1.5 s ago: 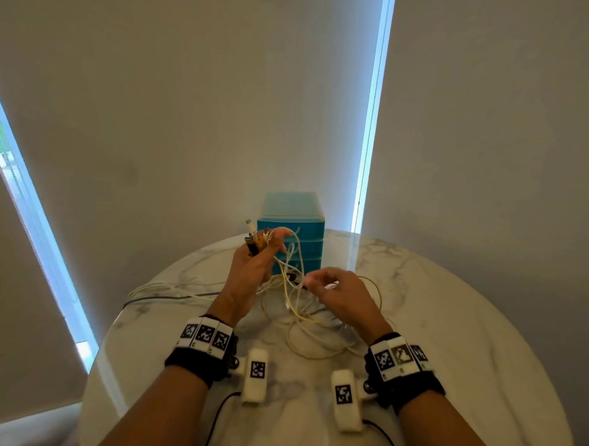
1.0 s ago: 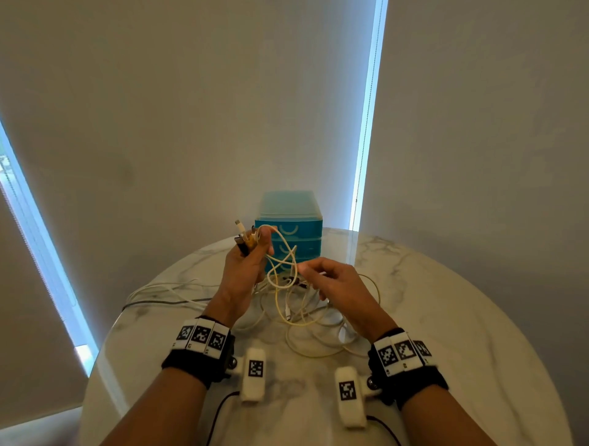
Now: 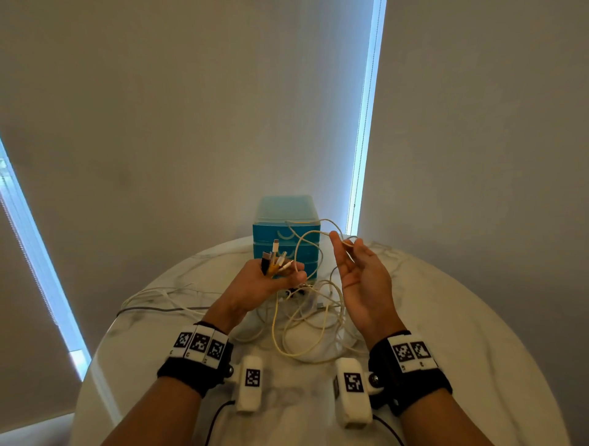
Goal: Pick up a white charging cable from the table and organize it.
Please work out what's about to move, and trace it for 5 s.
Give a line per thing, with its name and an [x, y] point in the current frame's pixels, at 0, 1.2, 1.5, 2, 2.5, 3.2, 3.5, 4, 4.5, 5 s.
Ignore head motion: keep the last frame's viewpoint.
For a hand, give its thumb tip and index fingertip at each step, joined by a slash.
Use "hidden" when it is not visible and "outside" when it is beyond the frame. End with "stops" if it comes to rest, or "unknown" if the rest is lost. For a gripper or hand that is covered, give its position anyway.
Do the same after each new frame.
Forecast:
bundle of charging cables: [274, 262] [236, 249] [238, 249] [246, 252] [224, 245] [266, 246] [206, 234] [203, 234] [253, 247] [253, 250]
white charging cable: [313, 239] [302, 253] [303, 252] [313, 251] [352, 271] [282, 294] [287, 250] [297, 285] [303, 243] [283, 271]
left hand: [303, 273]/[302, 266] [267, 237]/[270, 240] [271, 240]/[273, 244] [279, 247]/[282, 251] [248, 227]/[254, 244] [281, 238]/[293, 257] [217, 218]/[224, 231] [213, 217]/[222, 235] [272, 233]/[278, 261] [287, 257]/[270, 268]
right hand: [357, 242]/[350, 238] [318, 262]/[319, 262] [325, 257]/[325, 262] [335, 251]/[336, 253] [366, 226]/[374, 219] [274, 273]/[285, 272] [312, 260]/[316, 260] [328, 248]/[318, 258] [302, 266]/[308, 248] [284, 305]/[283, 292]

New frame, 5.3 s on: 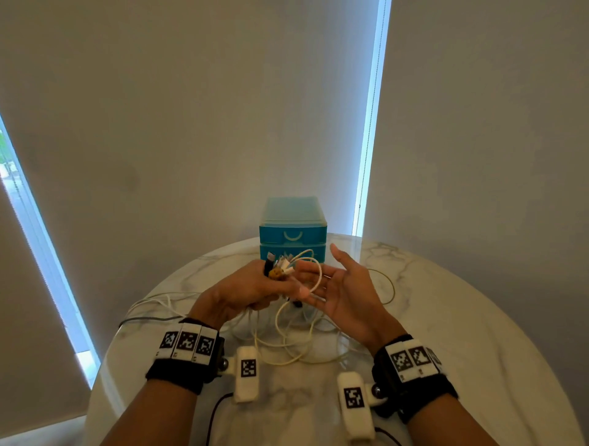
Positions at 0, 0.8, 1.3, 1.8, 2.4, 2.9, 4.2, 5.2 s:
bundle of charging cables: [277, 268] [267, 252] [264, 254] [270, 257] [213, 237] [164, 241] [221, 231] [242, 244]
white charging cable: [311, 276] [320, 259] [311, 291] [294, 294] [282, 262] [347, 250] [303, 318] [301, 265]
left hand: [303, 293]/[296, 289] [290, 249]/[292, 270] [283, 242]/[295, 265] [298, 266]/[295, 270] [241, 225]/[246, 226] [185, 215]/[195, 233] [236, 219]/[239, 228] [262, 233]/[269, 239]
right hand: [326, 252]/[298, 267] [324, 264]/[317, 255] [307, 287]/[303, 303] [287, 298]/[292, 325] [296, 274]/[292, 280] [371, 172]/[378, 165] [270, 345]/[262, 328] [299, 275]/[296, 279]

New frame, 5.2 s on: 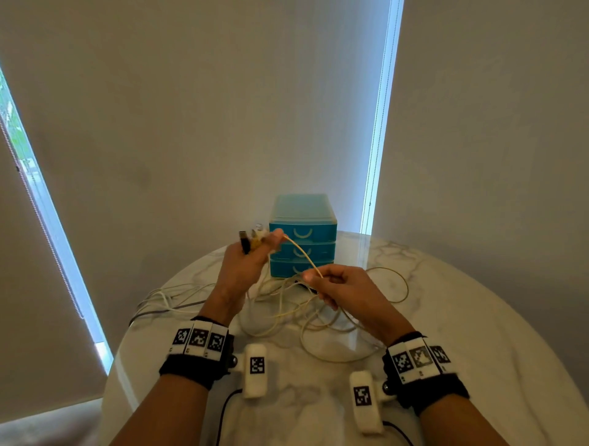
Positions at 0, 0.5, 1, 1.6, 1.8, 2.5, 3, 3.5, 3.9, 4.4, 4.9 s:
bundle of charging cables: [253, 241] [236, 245] [288, 262] [251, 240] [247, 239] [244, 238] [248, 241] [266, 249] [298, 249] [301, 252] [331, 263]
white charging cable: [311, 263] [328, 264] [324, 289] [332, 239] [330, 252] [304, 261] [318, 243] [313, 290] [316, 292] [318, 294] [322, 324]
left hand: [273, 230]/[280, 236] [257, 228]/[264, 248] [314, 260]/[314, 275] [271, 227]/[281, 236] [267, 225]/[277, 234] [268, 226]/[278, 235] [271, 234]/[280, 244] [262, 217]/[286, 243] [289, 225]/[311, 242] [296, 244]/[314, 249] [336, 259]/[331, 229]
right hand: [309, 273]/[306, 277] [369, 250]/[363, 253] [333, 264]/[331, 262] [357, 258]/[358, 254] [350, 271]/[357, 269] [340, 306]/[313, 287] [331, 265]/[325, 255] [392, 238]/[373, 256] [317, 270]/[305, 274] [325, 267]/[311, 274] [344, 256]/[322, 266]

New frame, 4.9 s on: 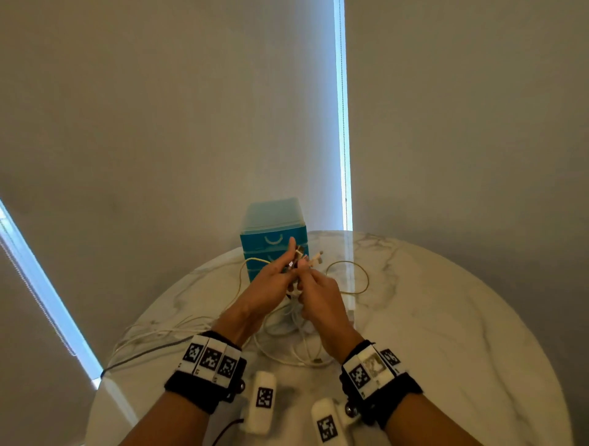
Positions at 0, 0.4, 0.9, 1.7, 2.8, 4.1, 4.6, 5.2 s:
bundle of charging cables: [297, 266] [298, 260] [308, 267] [329, 239] [310, 258] [315, 236] [265, 224] [288, 209]
white charging cable: [294, 326] [293, 327] [294, 338] [298, 333] [261, 316] stops
left hand: [302, 261]/[295, 233] [289, 252]/[304, 243] [300, 240]/[320, 255] [302, 271]/[316, 289] [292, 210]/[284, 239] [115, 190]/[95, 196] [179, 238]/[177, 233] [209, 293]/[203, 306]
right hand: [307, 258]/[289, 271] [297, 266]/[283, 280] [301, 278]/[290, 279] [329, 239]/[319, 244] [286, 260]/[288, 262] [305, 231]/[301, 244] [247, 221]/[259, 242] [286, 185]/[286, 211]

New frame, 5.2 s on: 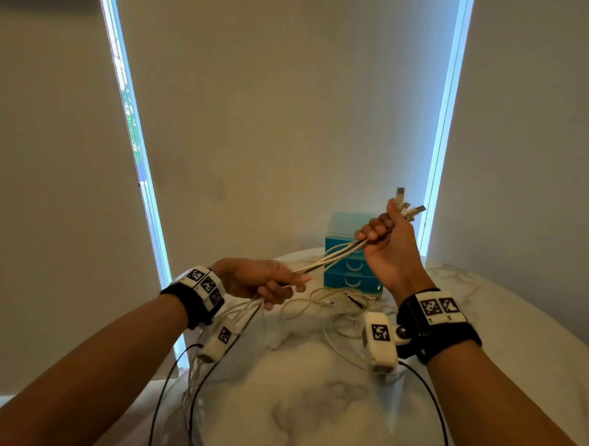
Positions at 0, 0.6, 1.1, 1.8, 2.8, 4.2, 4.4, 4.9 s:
bundle of charging cables: [391, 223] [358, 243] [377, 287] [381, 290] [372, 283] [334, 222] [324, 224] [327, 252]
white charging cable: [336, 308] [336, 308] [336, 308] [336, 308] [336, 308] [336, 308] [341, 312] [381, 262]
left hand: [307, 280]/[300, 290] [293, 205]/[273, 202] [354, 296]/[344, 286] [364, 292]/[358, 285] [389, 261]/[391, 258] [331, 208]/[325, 244] [323, 211]/[312, 243] [352, 252]/[340, 267]
right hand: [390, 202]/[388, 225] [381, 221]/[374, 243] [411, 270]/[381, 278] [404, 270]/[370, 269] [407, 269]/[363, 272] [359, 267]/[352, 267] [329, 300]/[317, 291] [398, 284]/[402, 279]

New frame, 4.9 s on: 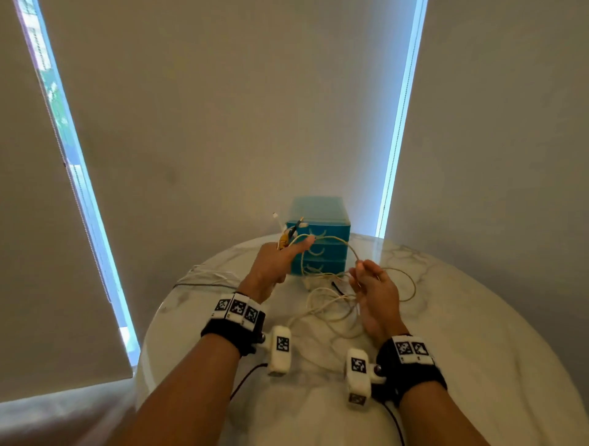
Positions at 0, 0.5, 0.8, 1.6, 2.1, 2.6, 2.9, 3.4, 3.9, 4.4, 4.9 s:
bundle of charging cables: [287, 237] [277, 246] [296, 248] [301, 254] [288, 245] [303, 258] [295, 254] [300, 252] [307, 266] [305, 259] [300, 250]
white charging cable: [342, 246] [321, 286] [336, 284] [356, 259] [349, 259] [355, 268] [340, 269] [337, 270] [366, 276] [354, 274] [352, 269]
left hand: [313, 237]/[301, 252] [302, 243]/[304, 246] [316, 254]/[322, 256] [321, 260]/[322, 269] [305, 235]/[319, 251] [329, 270]/[321, 277] [325, 261]/[321, 266] [328, 257]/[325, 259] [333, 283]/[323, 287] [332, 265]/[332, 261] [324, 250]/[323, 255]
right hand: [359, 267]/[362, 262] [330, 290]/[329, 283] [361, 262]/[344, 268] [379, 252]/[371, 238] [351, 267]/[357, 262] [357, 262]/[357, 256] [339, 266]/[339, 263] [322, 281]/[322, 275] [392, 256]/[383, 254] [358, 261]/[350, 259] [338, 267]/[337, 273]

